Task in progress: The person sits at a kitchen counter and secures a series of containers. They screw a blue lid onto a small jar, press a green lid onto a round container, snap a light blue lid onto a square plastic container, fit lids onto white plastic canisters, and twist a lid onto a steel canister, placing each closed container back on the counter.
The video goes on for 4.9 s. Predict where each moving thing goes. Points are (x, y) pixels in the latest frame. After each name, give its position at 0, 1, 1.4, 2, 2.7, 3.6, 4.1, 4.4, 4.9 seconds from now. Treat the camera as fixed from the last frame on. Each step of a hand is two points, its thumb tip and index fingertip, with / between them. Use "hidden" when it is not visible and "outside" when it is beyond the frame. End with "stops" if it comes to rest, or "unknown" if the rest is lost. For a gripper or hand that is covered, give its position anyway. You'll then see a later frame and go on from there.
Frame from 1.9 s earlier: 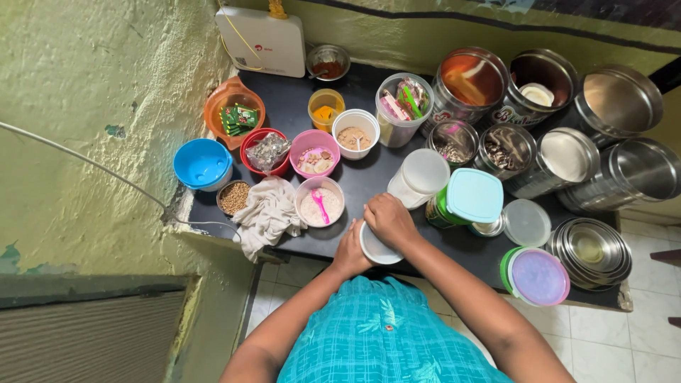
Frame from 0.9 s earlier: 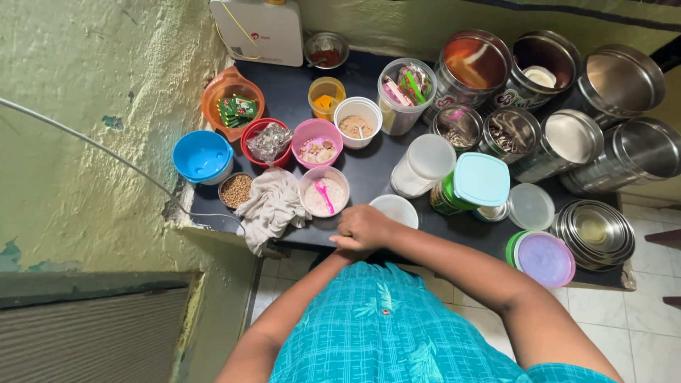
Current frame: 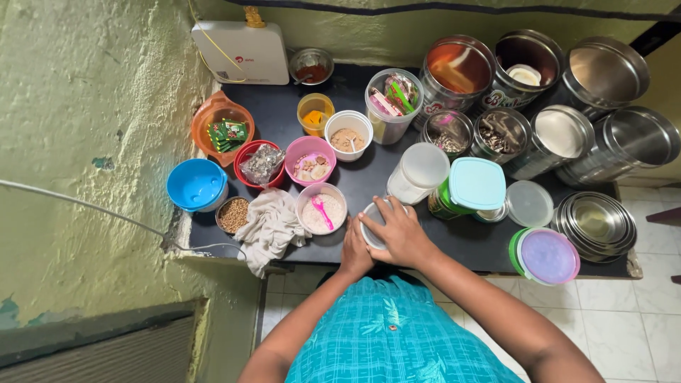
white plastic tub of brown powder: (382, 230) (388, 228) (387, 228) (388, 229) (391, 226) (390, 241) stops
translucent round plastic lid: (384, 224) (391, 225) (389, 226) (389, 226) (394, 224) (392, 237) stops
left hand: (376, 240)/(358, 213) (384, 243)/(366, 215) (384, 242)/(373, 216) (386, 243)/(374, 218) (389, 244)/(367, 214) (395, 251)/(372, 216) stops
right hand: (371, 249)/(361, 214) (370, 250)/(363, 222) (367, 250)/(362, 224) (363, 248)/(359, 226) (371, 251)/(366, 224) (372, 207)/(377, 210) (370, 208)/(378, 213) (370, 209)/(379, 216) (362, 218)/(371, 217)

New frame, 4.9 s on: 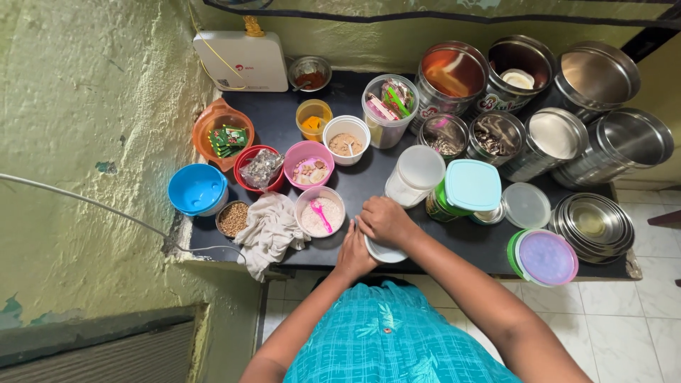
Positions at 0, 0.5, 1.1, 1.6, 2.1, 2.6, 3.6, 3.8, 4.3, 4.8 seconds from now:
left hand: (388, 253)/(367, 218) (386, 250)/(375, 224) (387, 249)/(376, 222) (386, 248)/(374, 229) (388, 249)/(378, 228) (391, 252)/(367, 215) (392, 251)/(369, 216) stops
right hand: (359, 221)/(368, 220) (355, 231)/(361, 225) (356, 235)/(364, 227) (346, 234)/(361, 227) (347, 228)/(361, 228) (359, 216)/(370, 218) (362, 217)/(372, 218) (367, 241)/(374, 217) (400, 269)/(369, 221) (400, 266)/(369, 221)

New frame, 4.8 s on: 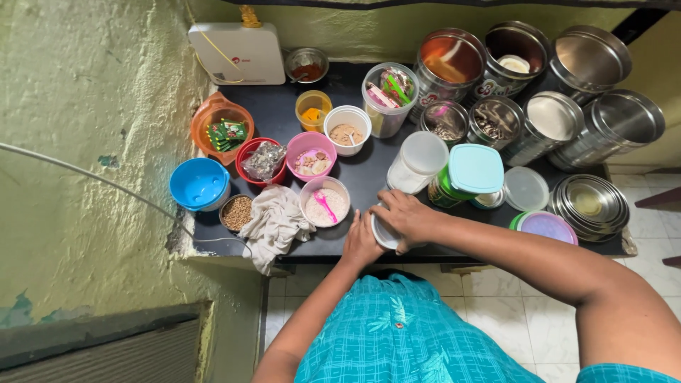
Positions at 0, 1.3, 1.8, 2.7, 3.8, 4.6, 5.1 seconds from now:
white plastic tub of brown powder: (389, 230) (399, 223) (400, 225) (404, 221) (386, 215) stops
translucent round plastic lid: (394, 226) (401, 221) (402, 222) (438, 208) (424, 207) stops
small steel tin of seeds: (237, 213) (237, 213) (237, 213) (237, 213) (228, 208) (252, 227) (405, 243)
small round steel lid: (490, 199) (490, 199) (490, 199) (490, 199) (490, 199) (505, 184) (488, 189)
left hand: (395, 241)/(373, 210) (391, 234)/(385, 210) (392, 234)/(384, 211) (407, 248)/(383, 205) (220, 220)/(214, 227) (243, 243)/(243, 250) (388, 243)/(384, 234)
right hand: (403, 253)/(371, 209) (391, 246)/(374, 218) (395, 248)/(375, 221) (446, 214)/(443, 197) (473, 217)/(469, 210) (485, 215)/(486, 208) (476, 209)/(476, 205)

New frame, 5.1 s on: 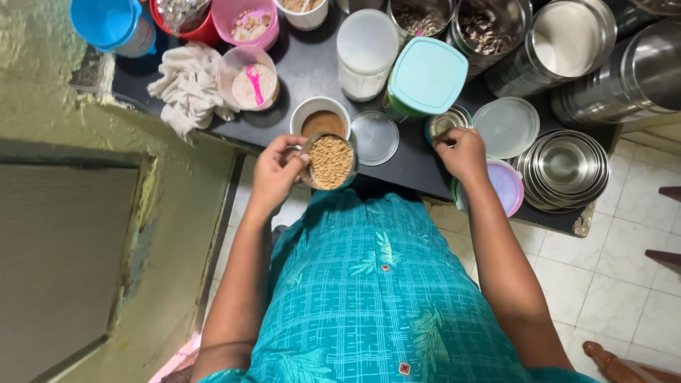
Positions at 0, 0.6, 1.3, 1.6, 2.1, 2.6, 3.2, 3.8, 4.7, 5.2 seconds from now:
small steel tin of seeds: (329, 162) (353, 158) (371, 160) (366, 161) (366, 163) (360, 152) (352, 147) (350, 140) (353, 137) (357, 137)
small round steel lid: (448, 124) (448, 127) (392, 171) (370, 162) (326, 161) (266, 144) (229, 139) (222, 142) (189, 141) (175, 140)
left hand: (304, 157)/(304, 145) (331, 156)/(340, 142) (352, 162)/(364, 127) (353, 166)/(366, 129) (348, 160)/(376, 127) (352, 160)/(376, 115) (352, 159)/(369, 110) (342, 144)/(363, 102) (328, 119)/(366, 97) (327, 114)/(371, 107)
right hand: (437, 145)/(439, 141) (438, 143)/(439, 143) (440, 140)/(428, 134) (413, 132)/(402, 126) (384, 144)/(388, 120) (359, 180)/(388, 107) (358, 192)/(376, 108) (357, 179)/(375, 100) (351, 173)/(348, 109) (347, 180)/(344, 107)

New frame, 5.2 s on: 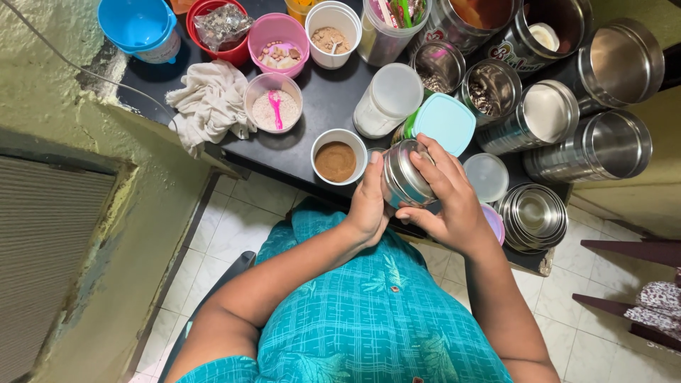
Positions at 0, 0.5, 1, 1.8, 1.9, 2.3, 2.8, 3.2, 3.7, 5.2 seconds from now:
small steel tin of seeds: (397, 179) (404, 183) (408, 185) (404, 183) (403, 182) (398, 184) (389, 184) (386, 177) (382, 175) (389, 170)
small round steel lid: (413, 172) (425, 178) (428, 181) (421, 178) (419, 179) (416, 179) (411, 177) (405, 169) (397, 167) (403, 164)
left hand: (371, 154)/(405, 154) (386, 162)/(413, 148) (390, 167)/(417, 151) (385, 164)/(409, 150) (384, 164)/(409, 150) (377, 157)/(408, 155) (374, 146)/(410, 162) (373, 143)/(409, 162) (369, 141)/(405, 160) (364, 152)/(389, 141)
right hand: (394, 217)/(413, 154) (410, 214)/(422, 154) (414, 222)/(422, 160) (399, 213)/(416, 155) (397, 218)/(416, 156) (387, 218)/(416, 160) (397, 227)/(410, 168) (395, 217)/(406, 161) (390, 202)/(403, 156) (395, 201)/(410, 151)

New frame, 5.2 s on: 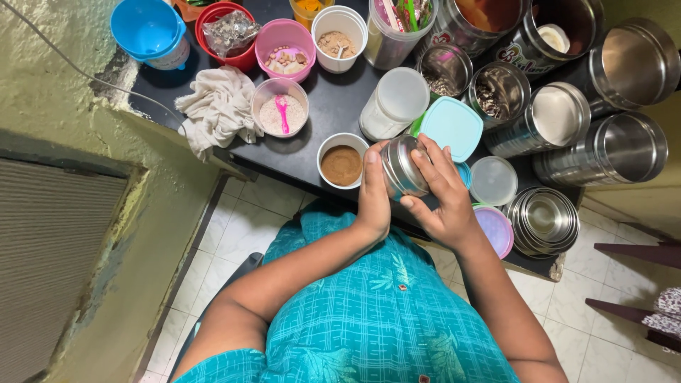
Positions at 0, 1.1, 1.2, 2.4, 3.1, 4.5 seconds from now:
small steel tin of seeds: (394, 171) (393, 181) (393, 182) (388, 185) (385, 178) (384, 175)
left hand: (369, 154)/(393, 143) (370, 150)/(405, 147) (369, 151)/(404, 147) (377, 144)/(416, 152) (372, 143)/(409, 150) (359, 142)/(392, 143)
right hand: (400, 203)/(414, 152) (403, 219)/(418, 161) (399, 219)/(417, 159) (399, 220)/(406, 165) (394, 214)/(399, 163) (395, 205)/(398, 159)

